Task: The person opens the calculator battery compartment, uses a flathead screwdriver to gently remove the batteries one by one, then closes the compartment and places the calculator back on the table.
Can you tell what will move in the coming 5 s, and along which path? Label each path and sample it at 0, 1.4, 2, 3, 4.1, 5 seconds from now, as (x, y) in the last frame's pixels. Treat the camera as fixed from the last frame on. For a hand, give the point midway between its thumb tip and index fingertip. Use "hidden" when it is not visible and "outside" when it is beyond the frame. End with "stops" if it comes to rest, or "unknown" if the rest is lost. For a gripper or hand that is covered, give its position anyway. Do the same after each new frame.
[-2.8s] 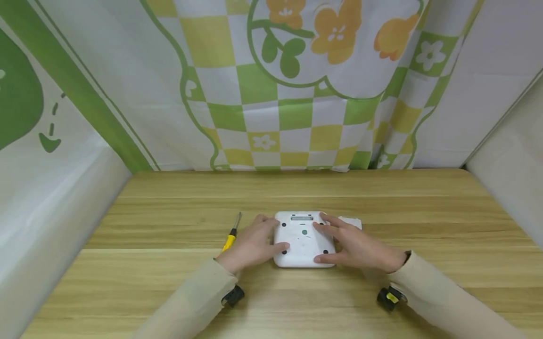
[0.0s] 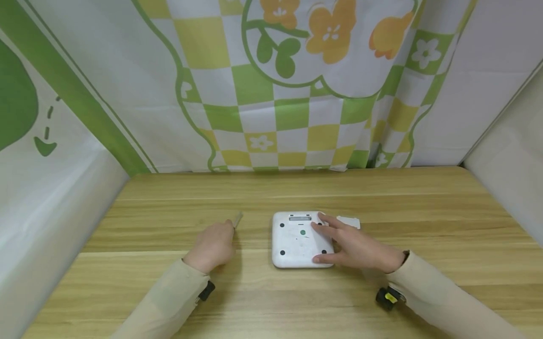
yellow-handled flathead screwdriver: (232, 233) (253, 219) (263, 220) (262, 218) (273, 210) (276, 209)
left hand: (224, 238) (245, 220) (259, 219) (253, 221) (264, 209) (266, 208)

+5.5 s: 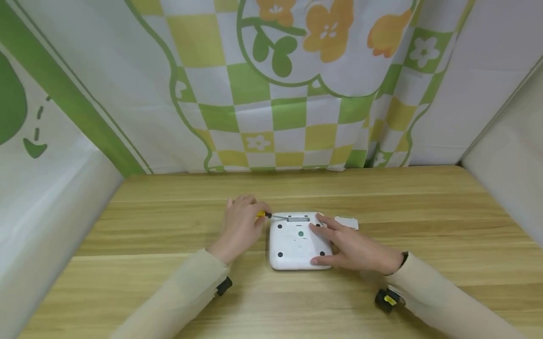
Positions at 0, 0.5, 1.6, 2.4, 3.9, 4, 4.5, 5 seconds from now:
yellow-handled flathead screwdriver: (261, 215) (259, 215) (266, 215) (274, 220) (266, 223) (266, 224) (255, 231) (245, 237)
gray cylindrical battery: (298, 219) (298, 218) (298, 218) (297, 218) (292, 171) stops
left hand: (262, 215) (260, 215) (265, 217) (270, 220) (263, 218) (261, 221) (249, 228) (239, 231)

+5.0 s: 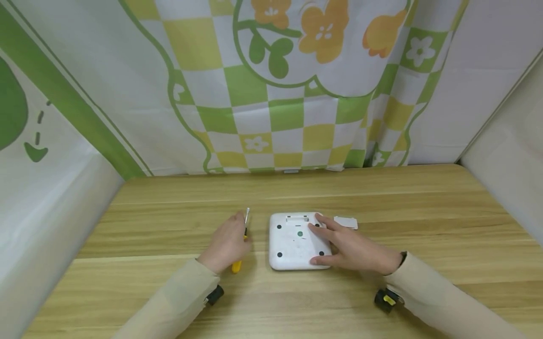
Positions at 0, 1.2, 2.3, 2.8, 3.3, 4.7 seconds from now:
yellow-handled flathead screwdriver: (244, 237) (230, 264) (234, 243) stops
left hand: (238, 232) (232, 233) (245, 227) (264, 231) (278, 239) (283, 241)

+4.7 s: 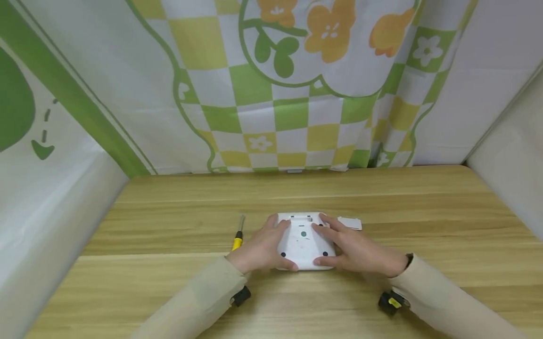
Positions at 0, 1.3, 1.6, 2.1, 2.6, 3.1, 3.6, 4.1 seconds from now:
small white battery cover: (350, 223) (348, 224) (348, 224) (347, 224) (346, 224) (346, 219) (334, 215) (323, 215)
right hand: (305, 240) (334, 228) (336, 227) (338, 226) (338, 226) (338, 221) (326, 216) (314, 217)

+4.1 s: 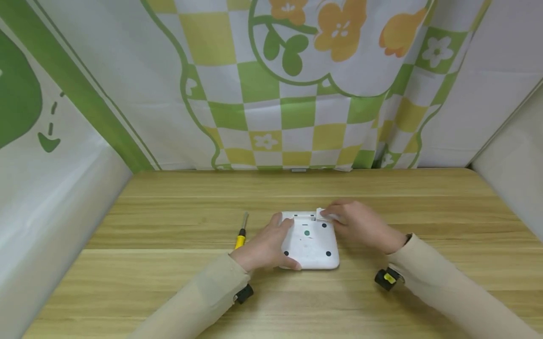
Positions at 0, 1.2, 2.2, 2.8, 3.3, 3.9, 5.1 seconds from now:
small white battery cover: (327, 215) (303, 222) stops
left hand: (290, 240) (290, 240) (290, 241) (290, 241) (290, 241) (289, 242) (283, 227)
right hand: (317, 217) (296, 223) (297, 219) (298, 224) (301, 227) (304, 229) (306, 232)

